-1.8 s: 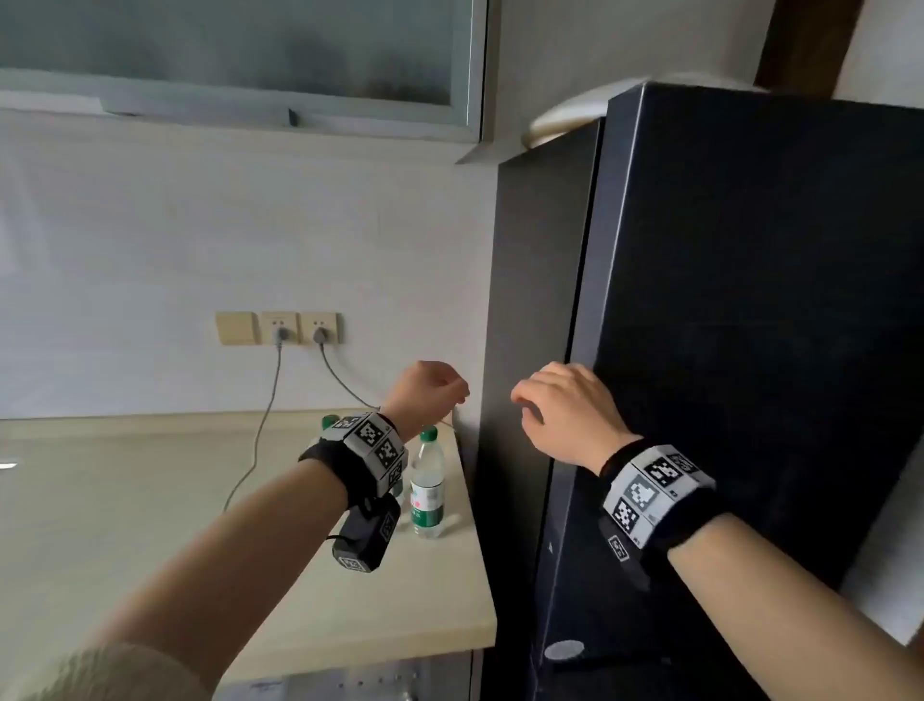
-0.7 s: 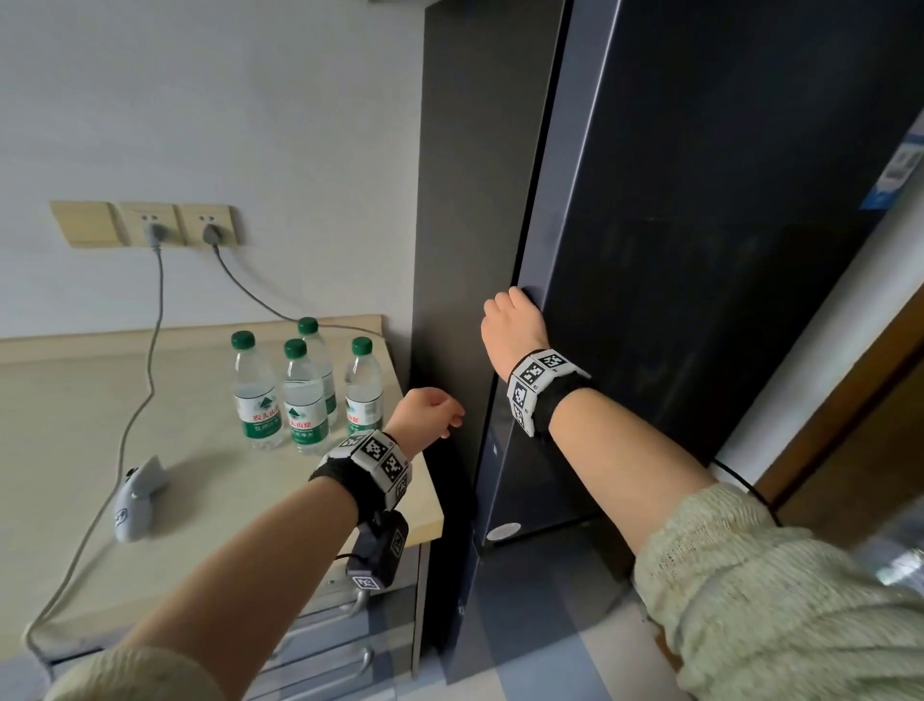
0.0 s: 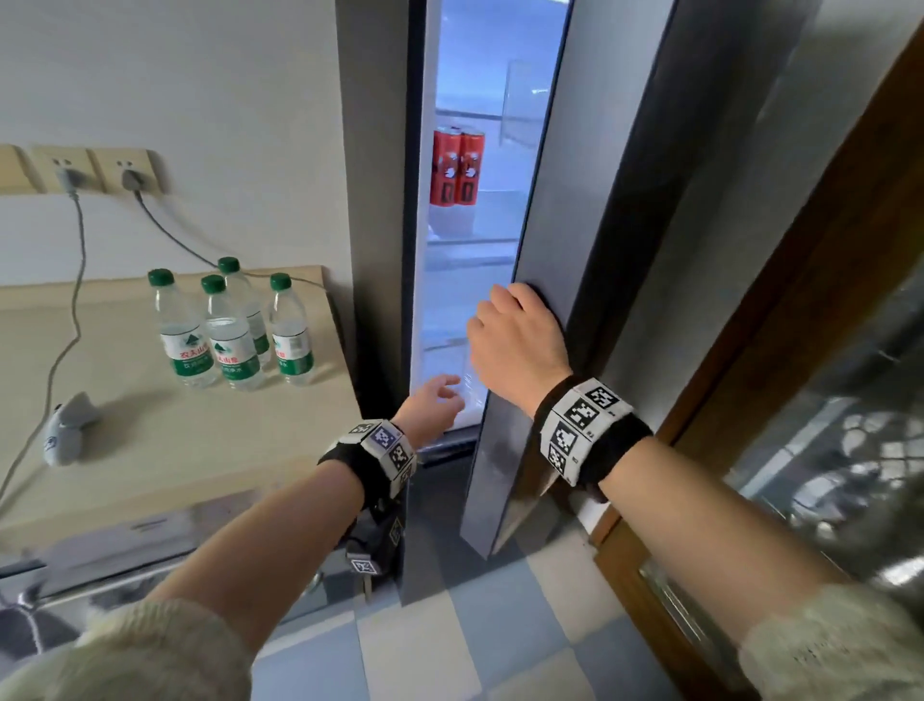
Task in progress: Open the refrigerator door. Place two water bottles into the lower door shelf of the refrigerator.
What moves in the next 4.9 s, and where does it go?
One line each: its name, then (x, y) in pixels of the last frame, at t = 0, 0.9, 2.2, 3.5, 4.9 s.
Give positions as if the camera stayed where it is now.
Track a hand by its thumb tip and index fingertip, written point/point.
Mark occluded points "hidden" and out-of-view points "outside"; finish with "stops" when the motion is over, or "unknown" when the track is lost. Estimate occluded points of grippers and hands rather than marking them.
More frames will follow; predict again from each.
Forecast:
black refrigerator door: (606, 231) (874, 261) stops
green-capped water bottle: (231, 337) (231, 337) (230, 332) (309, 295) (720, 244)
green-capped water bottle: (290, 332) (290, 332) (288, 331) (370, 317) (760, 309)
left hand: (457, 399)/(463, 387) (354, 384)/(361, 380) (252, 324)/(201, 318) (339, 295)/(310, 270) (742, 259)/(734, 229)
right hand: (487, 346)/(494, 347) (347, 345)/(357, 356) (267, 348)/(290, 330) (338, 324)/(357, 309) (732, 326)/(762, 313)

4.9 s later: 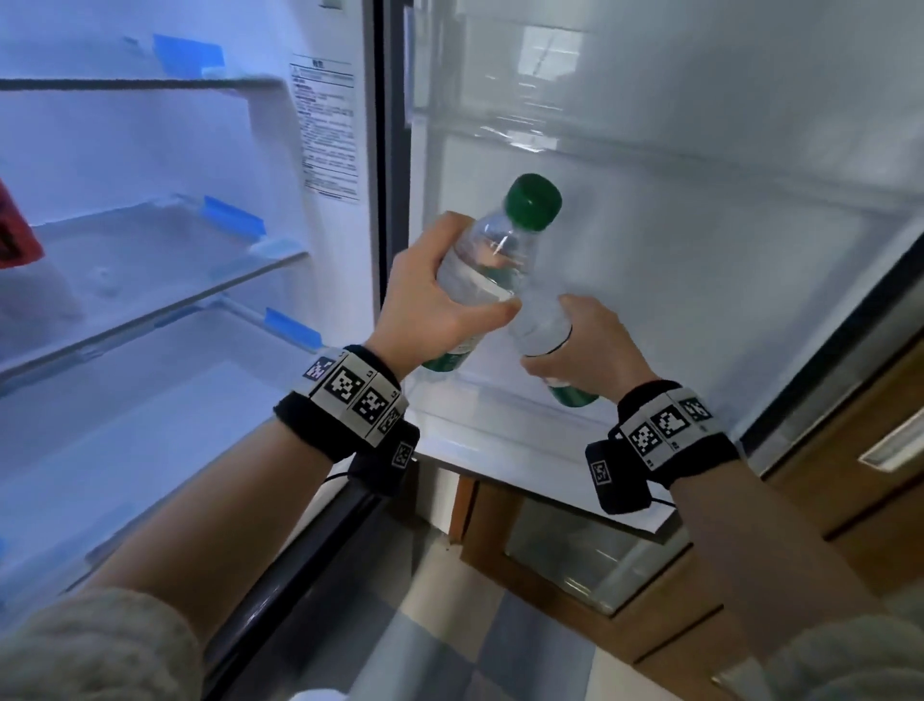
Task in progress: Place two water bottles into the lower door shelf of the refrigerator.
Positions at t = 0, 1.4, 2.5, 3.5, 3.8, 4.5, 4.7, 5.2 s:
green-capped water bottle: (476, 278) (547, 289) (515, 353) (517, 375) (513, 384) (491, 398) stops
green-capped water bottle: (546, 332) (609, 398) (684, 406) stops
left hand: (516, 299)/(487, 250) (557, 317)/(544, 274) (537, 388)/(552, 330) (551, 399)/(558, 367) (548, 397)/(549, 384) (528, 393)/(542, 392) (527, 384)/(542, 378) (523, 374)/(536, 363)
right hand: (523, 362)/(547, 330) (595, 427)/(588, 373) (616, 343)/(594, 357) (565, 388)/(559, 380) (555, 406)/(560, 401) (559, 389)/(585, 420) (562, 388)/(573, 414) (589, 371)/(601, 404)

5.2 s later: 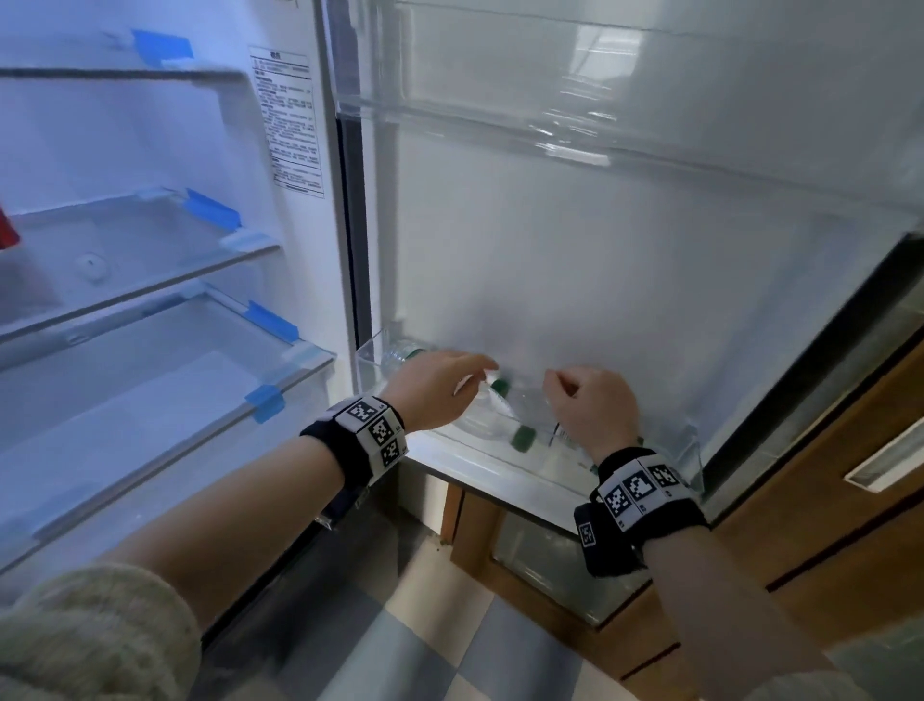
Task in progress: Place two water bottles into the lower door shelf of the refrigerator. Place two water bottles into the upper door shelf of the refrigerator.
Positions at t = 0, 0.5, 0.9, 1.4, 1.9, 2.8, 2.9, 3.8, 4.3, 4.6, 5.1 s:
left hand: (479, 373)/(496, 362) (335, 472)/(349, 447) outside unknown
right hand: (548, 373)/(559, 407) (430, 425)/(456, 467) outside unknown

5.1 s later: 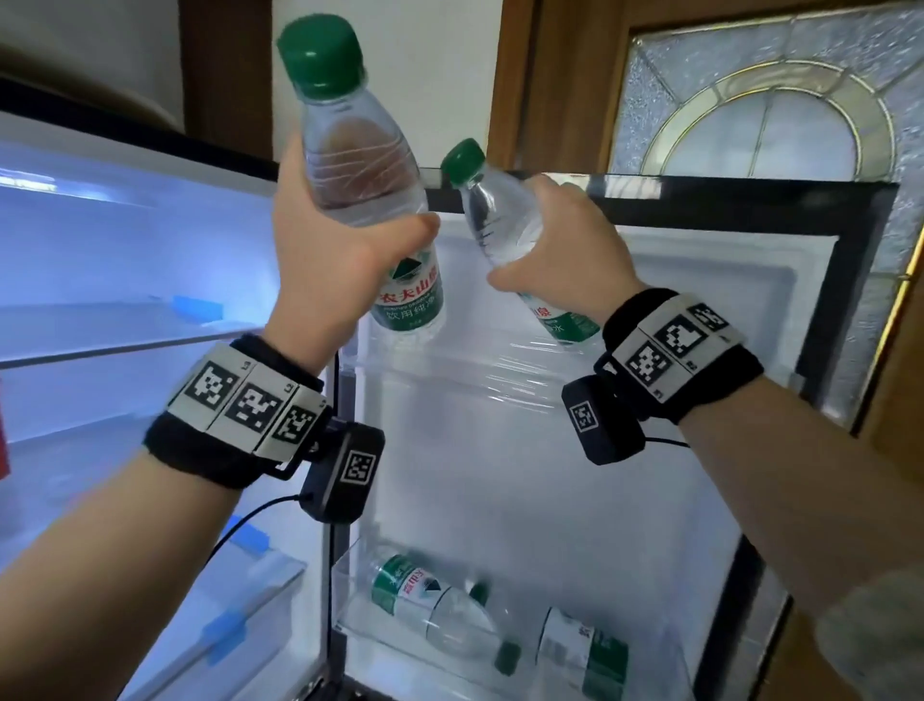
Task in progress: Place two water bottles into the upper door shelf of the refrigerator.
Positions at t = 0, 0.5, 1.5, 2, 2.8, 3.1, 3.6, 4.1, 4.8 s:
green-capped water bottle: (368, 188) (380, 176) (384, 194) (406, 217) (450, 257) (458, 255) (469, 271) (480, 301) (476, 341)
green-capped water bottle: (523, 246) (544, 305) (557, 356) (599, 362) stops
left hand: (431, 215)/(368, 147) (440, 192)/(379, 126) (437, 206)/(374, 161) (456, 231)/(403, 184) (471, 299)/(478, 234) (497, 306)/(491, 234) (516, 326)/(503, 253) (531, 319)/(515, 278) (524, 303)/(508, 330)
right hand: (490, 274)/(518, 205) (499, 328)/(526, 247) (500, 318)/(499, 322) (548, 306)/(559, 331) (528, 186)/(514, 244) (536, 221)/(536, 257) (547, 240)/(542, 272) (553, 267)/(560, 292) (561, 318)/(554, 333)

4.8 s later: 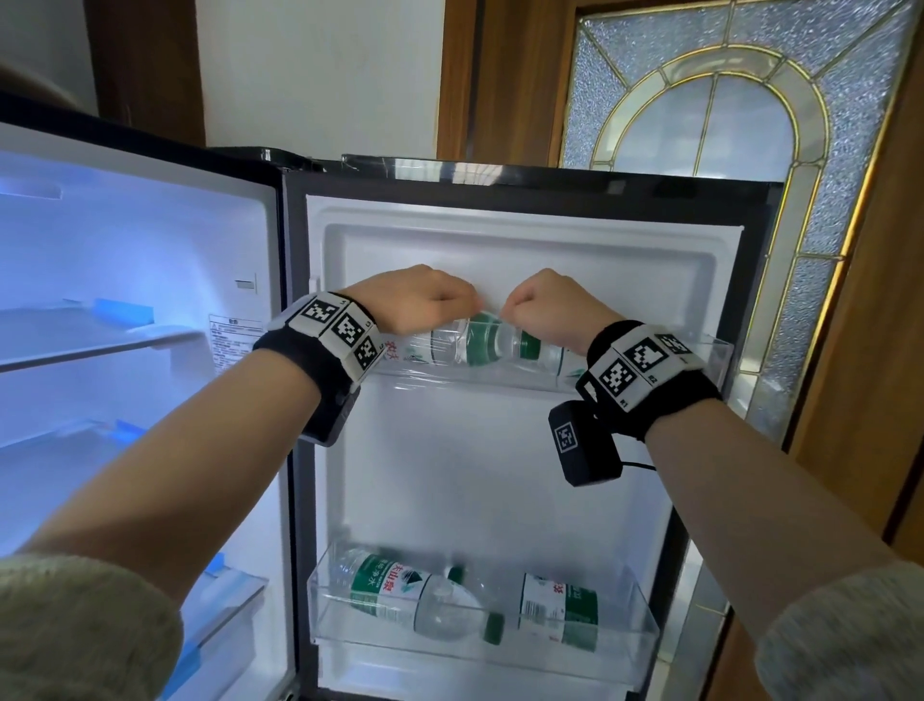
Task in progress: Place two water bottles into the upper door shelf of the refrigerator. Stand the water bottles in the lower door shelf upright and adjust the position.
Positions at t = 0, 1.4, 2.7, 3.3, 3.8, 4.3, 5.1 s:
green-capped water bottle: (414, 597) (414, 597) (414, 597) (414, 597) (412, 579) (391, 529) (379, 521)
green-capped water bottle: (537, 604) (537, 604) (537, 604) (537, 604) (537, 604) (515, 587) (512, 584)
left hand: (480, 295)/(465, 324) (445, 291)/(447, 307) (418, 568)/(430, 539) (411, 608)/(437, 579) (409, 622)/(421, 586) (406, 565)/(415, 513) (413, 541)/(403, 500)
right hand: (519, 310)/(513, 325) (500, 281)/(501, 310) (448, 561)/(452, 583) (434, 570)/(450, 600) (471, 543)/(459, 552) (500, 582)/(498, 556) (518, 612)/(525, 587)

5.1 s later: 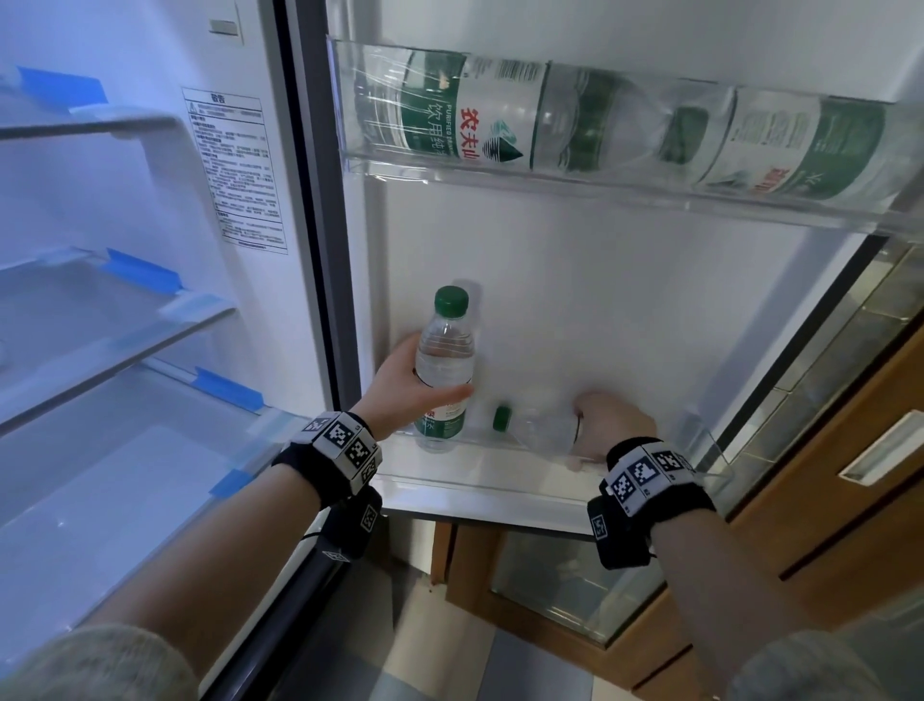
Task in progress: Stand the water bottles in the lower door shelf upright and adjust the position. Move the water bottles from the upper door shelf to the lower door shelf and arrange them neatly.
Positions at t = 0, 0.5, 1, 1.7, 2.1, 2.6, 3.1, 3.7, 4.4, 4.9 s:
green-capped water bottle: (445, 370) (435, 368) (436, 367) (437, 369) (437, 371) (437, 374) (439, 376) (434, 385) stops
green-capped water bottle: (573, 434) (511, 374) (497, 372) (501, 376) (502, 378) (502, 379) (503, 381) (503, 390) stops
left hand: (474, 390)/(458, 347) (458, 348)/(440, 330) (459, 366)/(426, 316) (459, 369)/(426, 316) (464, 370)/(432, 320) (463, 367)/(433, 319) (469, 375)/(417, 302) (467, 327)/(428, 233) (525, 26)/(512, 6) (485, 3)/(466, 17)
right hand: (577, 459)/(584, 436) (490, 389)/(514, 356) (473, 402)/(502, 364) (474, 408)/(500, 385) (473, 413)/(494, 396) (474, 412)/(493, 397) (476, 420)/(494, 397) (515, 368)/(540, 361) outside/(600, 53) (473, 48)/(534, 89)

